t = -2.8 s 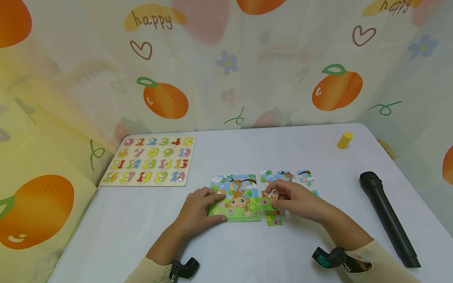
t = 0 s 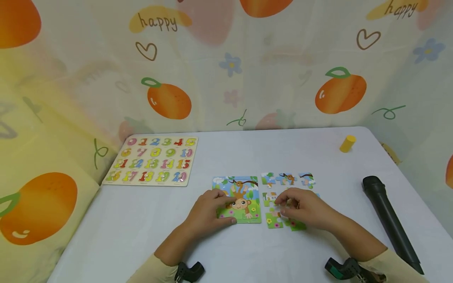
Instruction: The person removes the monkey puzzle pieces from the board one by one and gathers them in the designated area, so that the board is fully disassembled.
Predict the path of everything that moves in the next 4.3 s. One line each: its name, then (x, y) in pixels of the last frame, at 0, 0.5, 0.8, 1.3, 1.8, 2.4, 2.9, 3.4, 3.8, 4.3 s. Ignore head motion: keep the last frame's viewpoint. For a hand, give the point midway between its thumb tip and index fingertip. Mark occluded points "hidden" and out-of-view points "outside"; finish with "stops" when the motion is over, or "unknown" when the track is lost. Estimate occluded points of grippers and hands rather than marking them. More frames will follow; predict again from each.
green and orange monkey puzzle piece: (285, 210) (261, 204) (251, 204) (249, 206) (250, 207) (249, 211) (250, 212) (261, 214) (280, 215) hidden
right hand: (275, 208) (252, 202) (244, 201) (242, 203) (242, 204) (241, 209) (242, 209) (252, 211) (272, 211) unknown

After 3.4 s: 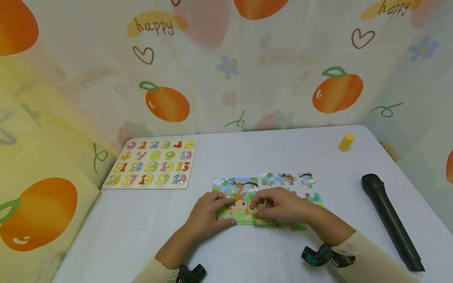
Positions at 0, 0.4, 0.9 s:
green and orange monkey puzzle piece: (260, 214) (279, 215) hidden
right hand: (252, 211) (271, 211) unknown

